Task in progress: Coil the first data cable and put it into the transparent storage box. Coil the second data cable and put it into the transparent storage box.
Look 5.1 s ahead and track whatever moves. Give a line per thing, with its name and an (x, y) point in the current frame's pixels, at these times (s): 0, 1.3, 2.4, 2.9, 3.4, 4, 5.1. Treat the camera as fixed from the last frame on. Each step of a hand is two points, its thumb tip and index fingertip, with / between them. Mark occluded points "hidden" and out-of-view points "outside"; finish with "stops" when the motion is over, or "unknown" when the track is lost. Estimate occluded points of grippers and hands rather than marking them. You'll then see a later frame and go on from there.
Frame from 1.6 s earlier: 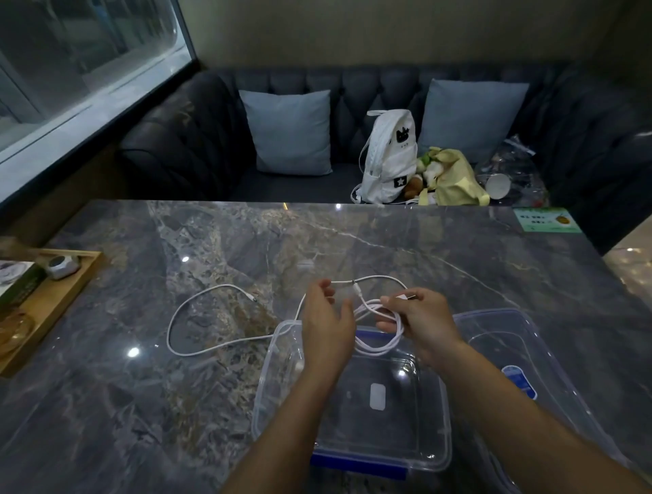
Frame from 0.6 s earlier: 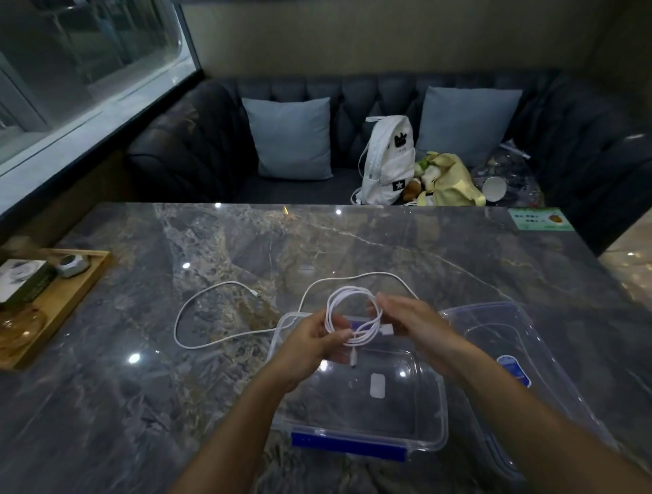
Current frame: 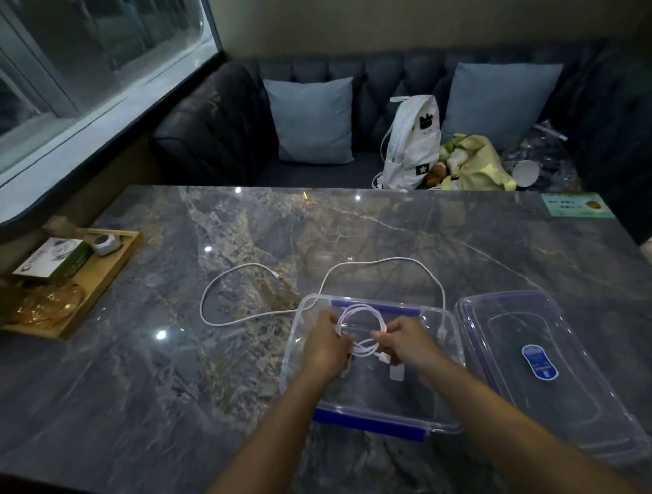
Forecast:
white data cable: (361, 331) (342, 353) stops
white data cable: (321, 286) (321, 286) (338, 250) (338, 215) (340, 209) (383, 202) (351, 198)
left hand: (350, 333)/(344, 325) (347, 278)/(340, 270) (335, 248)/(330, 257) (341, 205)/(334, 215) (320, 216)/(323, 230) (323, 223)/(318, 243) (212, 194)/(209, 207)
right hand: (371, 331)/(378, 337) (362, 303)/(363, 305) (351, 242)/(355, 245) (335, 222)/(336, 216) (363, 216)/(352, 186) (403, 212)/(401, 193) (403, 231)/(408, 227)

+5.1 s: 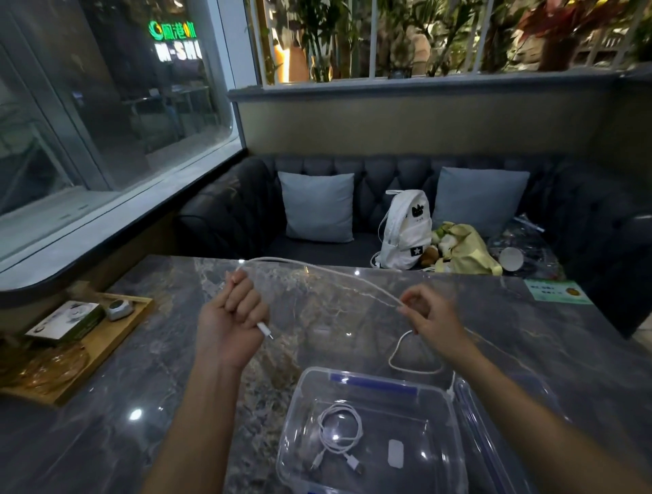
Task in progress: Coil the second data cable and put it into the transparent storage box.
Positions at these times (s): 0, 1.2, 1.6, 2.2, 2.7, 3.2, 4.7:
white data cable: (351, 278) (338, 321) (344, 331) (337, 313) (325, 294) (294, 290) (358, 307)
left hand: (240, 272)/(238, 283) (317, 312)/(328, 328) (330, 318)/(328, 330) (312, 293)/(312, 311) (294, 276)/(289, 296) (260, 263)/(274, 277) (341, 275)/(342, 298)
right hand: (396, 308)/(400, 305) (353, 289)/(364, 297) (346, 307)/(347, 321) (372, 300)/(368, 286) (385, 297)/(387, 282) (379, 311)/(380, 318) (372, 272)/(371, 272)

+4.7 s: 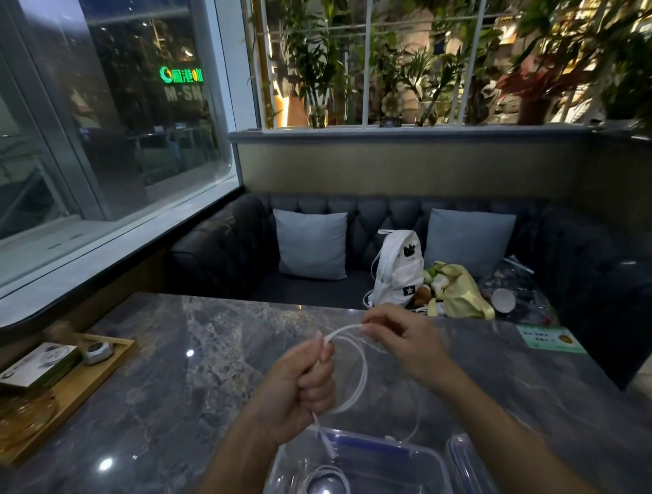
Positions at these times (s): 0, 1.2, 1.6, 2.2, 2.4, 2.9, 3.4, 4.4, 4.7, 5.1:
white data cable: (344, 367) (285, 359) (327, 390) (347, 401) (338, 388) (327, 385) (361, 393) (367, 412) (371, 410) (379, 402)
left hand: (326, 334)/(327, 359) (264, 309)/(284, 325) (332, 339)/(355, 364) (341, 344)/(337, 381) (330, 346)/(305, 374) (309, 349)/(290, 371) (341, 359)/(322, 384) (356, 371)/(337, 394) (359, 369)/(343, 391) (361, 364)/(377, 391)
right hand: (360, 327)/(358, 329) (355, 391)/(355, 402) (325, 376)/(341, 369) (336, 361)/(340, 364) (346, 356)/(347, 363) (372, 389)/(380, 395) (364, 400)/(378, 381) (384, 391)/(377, 406) (382, 388)/(384, 411) (395, 377)/(403, 402)

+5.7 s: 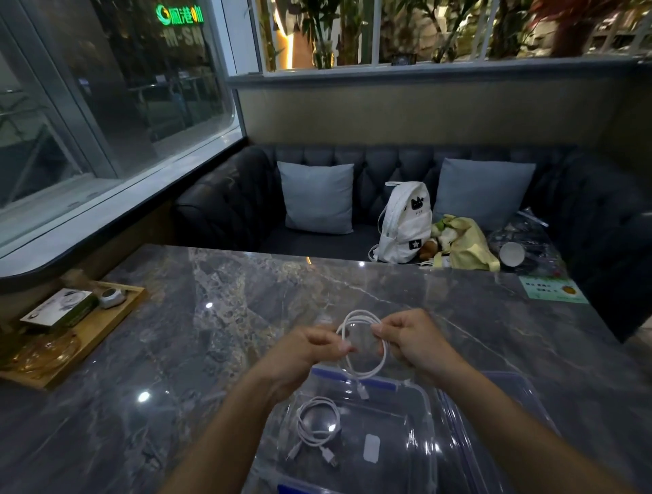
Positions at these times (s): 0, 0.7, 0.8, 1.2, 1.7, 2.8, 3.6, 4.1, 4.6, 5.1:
white data cable: (362, 344) (351, 353) (349, 355) (351, 361) (338, 348) (324, 338) (348, 342) (355, 338) (358, 336) (362, 341)
left hand: (351, 351)/(355, 354) (341, 342)/(339, 339) (344, 343)/(346, 334) (331, 354)/(338, 350) (303, 352)/(317, 368) (286, 327)/(312, 329) (321, 315)/(333, 337) (327, 313)/(351, 338) (326, 311)/(349, 330) (331, 312)/(349, 333)
right hand: (371, 325)/(376, 341) (361, 334)/(368, 351) (358, 335)/(364, 351) (362, 341)/(369, 358) (362, 337)/(352, 346) (342, 339)/(347, 331) (356, 353)/(360, 345) (369, 329)/(373, 334) (374, 313)/(374, 309) (380, 318)/(381, 309)

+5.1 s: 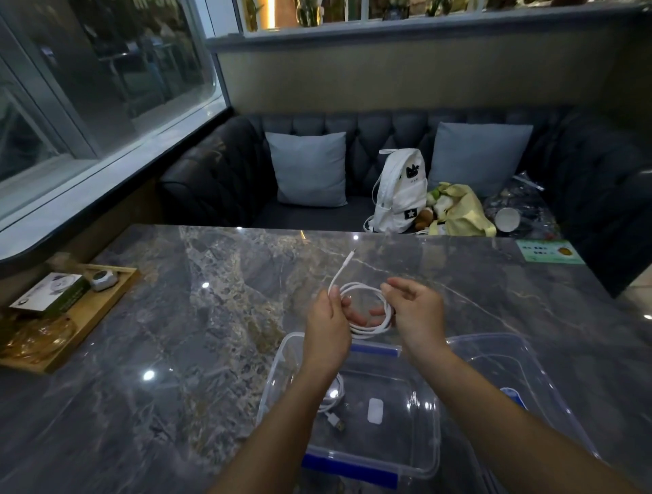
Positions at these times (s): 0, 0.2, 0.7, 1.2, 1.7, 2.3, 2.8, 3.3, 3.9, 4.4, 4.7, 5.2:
white data cable: (364, 310) (354, 312) (351, 316) (340, 315) (346, 325) (345, 340) (358, 351) (360, 362) (359, 357) (357, 358) (357, 359) (353, 356)
left hand: (332, 282)/(351, 302) (322, 285)/(343, 305) (321, 307)/(335, 314) (308, 287)/(332, 312) (336, 305)/(347, 317) (328, 312)/(336, 326) (344, 314)/(348, 323) (353, 321)/(362, 335) (360, 324)/(361, 334) (356, 330)/(361, 334) (355, 340)/(361, 347) (351, 328)/(333, 330)
right hand: (381, 286)/(382, 277) (363, 298)/(364, 293) (364, 301)/(370, 282) (355, 297)/(361, 281) (359, 309)/(364, 294) (357, 329)/(359, 318) (368, 335)/(360, 337) (357, 341)/(355, 335) (360, 335)/(359, 332) (347, 334)/(361, 331) (348, 342)/(358, 322) (357, 331)/(363, 331)

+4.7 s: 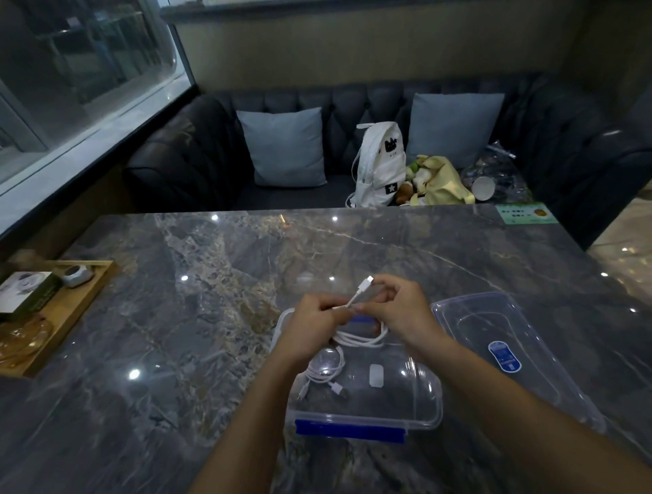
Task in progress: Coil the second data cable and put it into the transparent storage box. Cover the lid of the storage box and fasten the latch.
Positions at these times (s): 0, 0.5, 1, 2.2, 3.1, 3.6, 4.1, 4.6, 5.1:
white data cable: (360, 325) (355, 322) (355, 312) (336, 327) (366, 350) (371, 356) (369, 359) (391, 363) (391, 363)
left hand: (356, 307)/(363, 313) (351, 296)/(333, 300) (330, 284)/(331, 290) (336, 317)/(346, 330) (353, 353)/(360, 345) (360, 359)/(361, 351) (354, 348)/(350, 345) (395, 318)/(384, 303) (501, 344)/(486, 330)
right hand: (349, 310)/(358, 289) (357, 298)/(363, 298) (365, 288)/(369, 290) (350, 331)/(349, 324) (385, 353)/(381, 350) (387, 355)/(387, 356) (387, 358)/(390, 347) (402, 319)/(405, 311) (518, 347)/(527, 333)

